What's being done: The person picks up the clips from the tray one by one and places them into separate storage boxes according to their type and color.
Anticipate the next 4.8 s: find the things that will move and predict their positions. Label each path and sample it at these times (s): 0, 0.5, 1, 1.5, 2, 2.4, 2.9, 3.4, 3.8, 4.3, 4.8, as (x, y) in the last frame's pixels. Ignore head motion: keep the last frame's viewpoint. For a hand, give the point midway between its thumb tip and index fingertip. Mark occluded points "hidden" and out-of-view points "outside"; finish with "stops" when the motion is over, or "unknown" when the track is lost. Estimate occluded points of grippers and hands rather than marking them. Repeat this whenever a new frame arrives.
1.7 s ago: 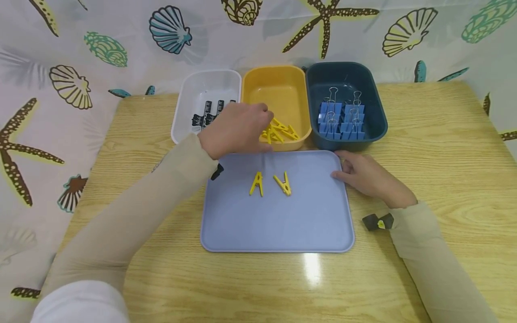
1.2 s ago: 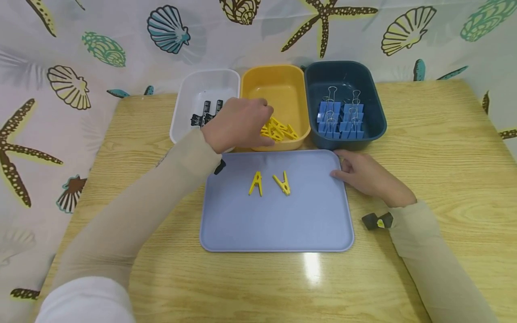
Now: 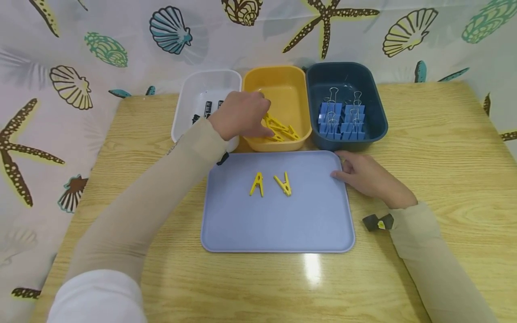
left hand: (267, 128) (267, 128) (268, 128) (266, 124) (268, 123) (268, 121) (266, 115) (264, 116) (261, 116) (263, 120) (262, 126)

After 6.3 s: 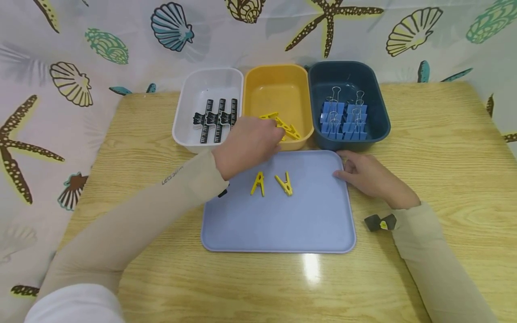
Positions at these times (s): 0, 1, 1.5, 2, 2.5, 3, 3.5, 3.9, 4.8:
yellow clothespin: (286, 185) (286, 185) (286, 185) (286, 185) (286, 185) (286, 185) (288, 187) (289, 186) (275, 182)
left hand: (277, 145) (280, 159) (282, 163) (284, 169) (286, 170) (289, 176) (289, 179) (289, 180) (272, 178)

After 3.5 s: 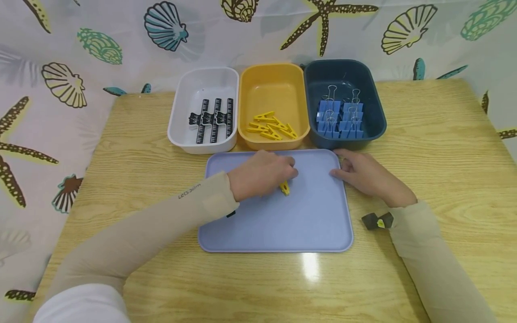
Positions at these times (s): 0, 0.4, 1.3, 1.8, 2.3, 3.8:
yellow clothespin: (284, 187) (286, 185) (271, 182) (261, 182) (259, 182) (270, 178)
yellow clothespin: (255, 189) (255, 189) (255, 189) (255, 189) (255, 189) (266, 185)
left hand: (286, 179) (286, 179) (268, 177) (257, 176) (254, 176) (265, 175)

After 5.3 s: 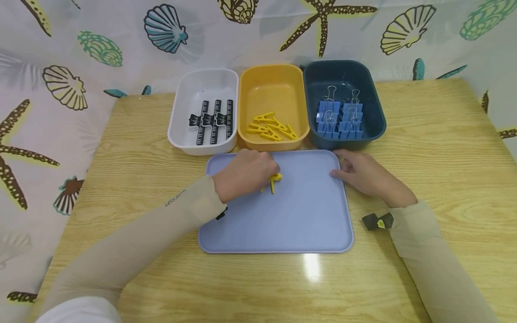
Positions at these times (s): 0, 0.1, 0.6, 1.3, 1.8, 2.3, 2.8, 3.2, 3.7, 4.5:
yellow clothespin: (275, 178) (275, 178) (275, 177) (277, 171) (277, 161) (276, 151) (277, 136) (276, 124) (277, 120) (282, 118)
left hand: (267, 173) (267, 173) (267, 172) (271, 167) (270, 156) (272, 146) (270, 134) (270, 124) (269, 120) (276, 117)

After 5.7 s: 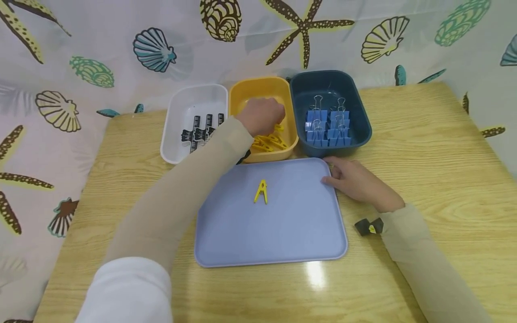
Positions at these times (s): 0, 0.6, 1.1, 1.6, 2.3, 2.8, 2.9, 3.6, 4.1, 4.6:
left hand: (275, 128) (274, 128) (276, 128) (272, 127) (272, 126) (269, 130) (268, 130) (268, 133) (265, 136) (266, 141)

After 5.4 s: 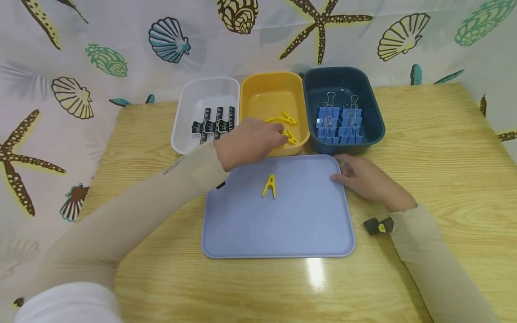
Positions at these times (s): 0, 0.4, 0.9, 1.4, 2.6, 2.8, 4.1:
left hand: (278, 147) (280, 151) (279, 159) (279, 167) (276, 180) (276, 180) (277, 188)

